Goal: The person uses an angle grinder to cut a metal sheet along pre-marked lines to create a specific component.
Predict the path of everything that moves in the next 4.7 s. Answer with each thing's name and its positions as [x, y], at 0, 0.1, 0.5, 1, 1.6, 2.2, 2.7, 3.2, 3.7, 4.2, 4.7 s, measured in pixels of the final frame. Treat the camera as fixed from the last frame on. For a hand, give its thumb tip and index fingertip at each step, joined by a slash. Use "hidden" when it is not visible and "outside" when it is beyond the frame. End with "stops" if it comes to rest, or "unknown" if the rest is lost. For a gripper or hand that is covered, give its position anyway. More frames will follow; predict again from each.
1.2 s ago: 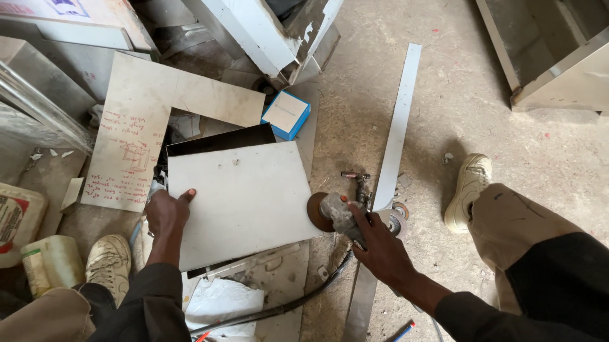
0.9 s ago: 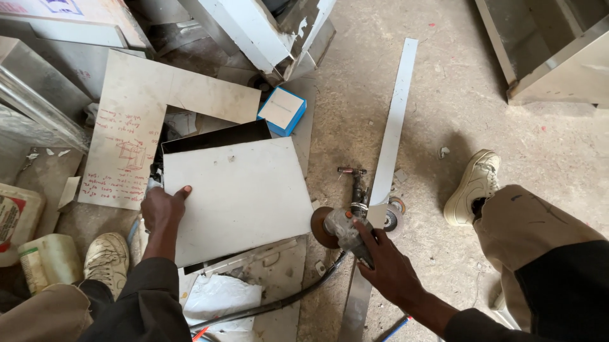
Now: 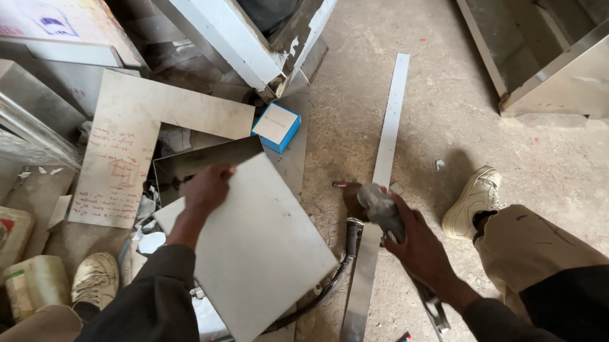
square grey metal sheet: [245, 242] [255, 246] [265, 244] [264, 245] [263, 247] [261, 248] [253, 251] [248, 248] [240, 188] [245, 201] [250, 194]
angle grinder: [388, 219] [376, 201] [323, 174] [324, 181] [339, 209] [363, 243] [379, 271] [399, 289] [411, 243] [357, 199] [343, 175]
left hand: [226, 171]/[230, 172] [242, 172]/[241, 181] [249, 177]/[246, 188] [247, 178]/[246, 188] [250, 176]/[249, 186] [247, 176]/[247, 185] [239, 177]/[246, 186] [228, 177]/[233, 184] [170, 184]/[171, 196] [208, 236]/[208, 244] [213, 229]/[208, 239]
right hand: [381, 242]/[393, 194] [372, 225]/[378, 177] [326, 191]/[319, 150] [328, 198]/[317, 158] [345, 226]/[332, 189] [368, 264]/[358, 222] [384, 294]/[375, 251] [405, 312]/[396, 271] [410, 269]/[423, 222] [352, 220]/[370, 172] [337, 197]/[350, 157]

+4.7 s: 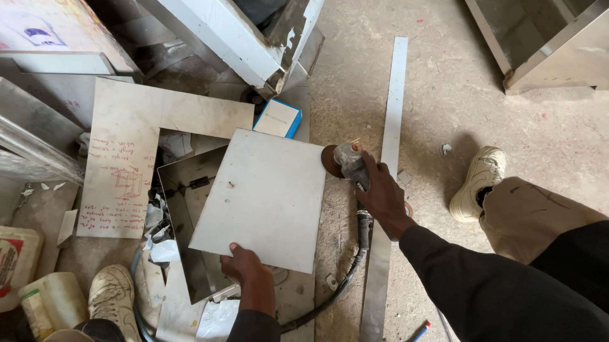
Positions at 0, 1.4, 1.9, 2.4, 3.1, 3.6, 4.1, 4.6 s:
square grey metal sheet: [263, 198] [268, 194] [266, 190] [266, 193] [272, 196] [274, 197] [283, 203] [283, 203]
angle grinder: [357, 171] [359, 252] [357, 289] [374, 316] [386, 334] [391, 300] [421, 241] [404, 242]
left hand: [228, 236]/[225, 246] [233, 250]/[232, 251] [260, 256]/[237, 236] [234, 248]/[236, 250] [250, 244]/[238, 246] [248, 247]/[233, 255] [453, 266]/[447, 264] [432, 262]/[425, 275]
right hand: [352, 194]/[362, 153] [360, 276]/[360, 232] [365, 313]/[359, 271] [383, 339]/[371, 295] [372, 307]/[365, 299] [379, 279]/[368, 267] [433, 229]/[412, 214] [414, 302]/[414, 265]

